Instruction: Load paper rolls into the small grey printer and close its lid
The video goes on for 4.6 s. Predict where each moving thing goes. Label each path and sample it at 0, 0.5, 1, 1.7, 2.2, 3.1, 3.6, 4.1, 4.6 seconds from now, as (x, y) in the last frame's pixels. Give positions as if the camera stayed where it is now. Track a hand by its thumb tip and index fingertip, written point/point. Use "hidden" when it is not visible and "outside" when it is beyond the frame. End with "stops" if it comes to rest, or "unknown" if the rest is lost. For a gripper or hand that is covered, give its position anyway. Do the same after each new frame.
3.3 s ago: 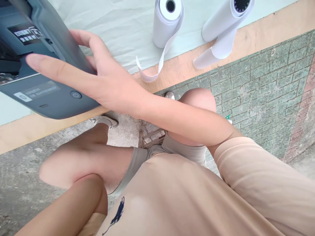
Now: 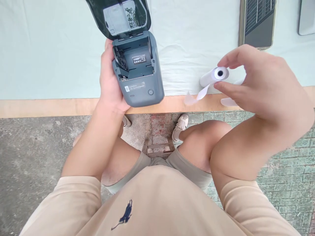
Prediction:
small grey printer: hidden hidden (144, 74) (139, 72) (143, 72) (149, 71) (149, 60) (151, 63) (150, 63)
white paper roll with small core: (215, 76) (194, 81) (155, 68) (148, 71) (152, 79) (158, 89) (156, 86) (158, 88) (153, 58)
right hand: (218, 87)/(217, 72) (186, 95)/(184, 69) (148, 76)/(143, 66) (150, 82)/(152, 78) unknown

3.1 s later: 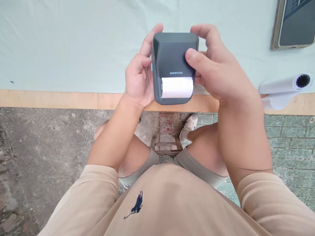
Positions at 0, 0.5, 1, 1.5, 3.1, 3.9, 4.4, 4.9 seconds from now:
small grey printer: (175, 67) (179, 55) (180, 58) (176, 59) (180, 59) (177, 63) (167, 65) (180, 64)
white paper roll with small core: (177, 87) (175, 83) (177, 85) (175, 53) (224, 65) stops
white paper roll with wide black core: (285, 85) (285, 85) (285, 85) (285, 85) hidden (193, 54) (168, 60) (180, 62)
left hand: (154, 57)/(162, 29) (156, 45)/(169, 55) (157, 52)/(169, 55) (139, 43)/(160, 50) (166, 37)/(183, 43) (166, 49)/(175, 57) (161, 56)/(164, 58) (168, 63)/(175, 49)
right hand: (186, 53)/(188, 33) (192, 48)/(191, 24) unknown

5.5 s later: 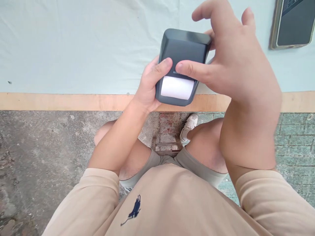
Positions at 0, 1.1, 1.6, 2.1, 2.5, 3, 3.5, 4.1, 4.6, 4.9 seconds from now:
small grey printer: (183, 66) (182, 65) (186, 72) (179, 63) (181, 62) (184, 60) (182, 64) (183, 62) (189, 67) (183, 65)
white paper roll with small core: (224, 65) (224, 65) (224, 65) (224, 65) (224, 65) (265, 52) (184, 61) (183, 63) (188, 66) (177, 87)
white paper roll with wide black core: (177, 87) (185, 58) (192, 74) (235, 51) (274, 29) stops
left hand: (171, 55)/(185, 60) (163, 47)/(177, 51) (179, 64)/(187, 58) (161, 49)/(183, 50) (159, 46)/(179, 45) (166, 48)/(186, 48) (170, 54)/(178, 53) (175, 55)/(178, 49) (173, 51)/(188, 52) (176, 55)/(181, 52)

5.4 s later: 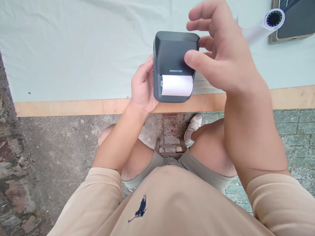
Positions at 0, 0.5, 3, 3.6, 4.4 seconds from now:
small grey printer: (175, 66) (178, 67) (177, 68) (178, 72) (176, 69)
white paper roll with small core: (177, 85) (175, 90) (199, 86) stops
white paper roll with wide black core: (263, 26) (263, 26) (185, 60) (179, 67) (174, 86)
left hand: (154, 53)/(169, 58) (159, 57)/(170, 56) (164, 62)/(169, 51) (159, 60)/(170, 49) (156, 55)/(169, 52)
right hand: (185, 65)/(183, 29) (186, 77)/(178, 40) (186, 66)/(173, 51) outside (176, 68)/(178, 21)

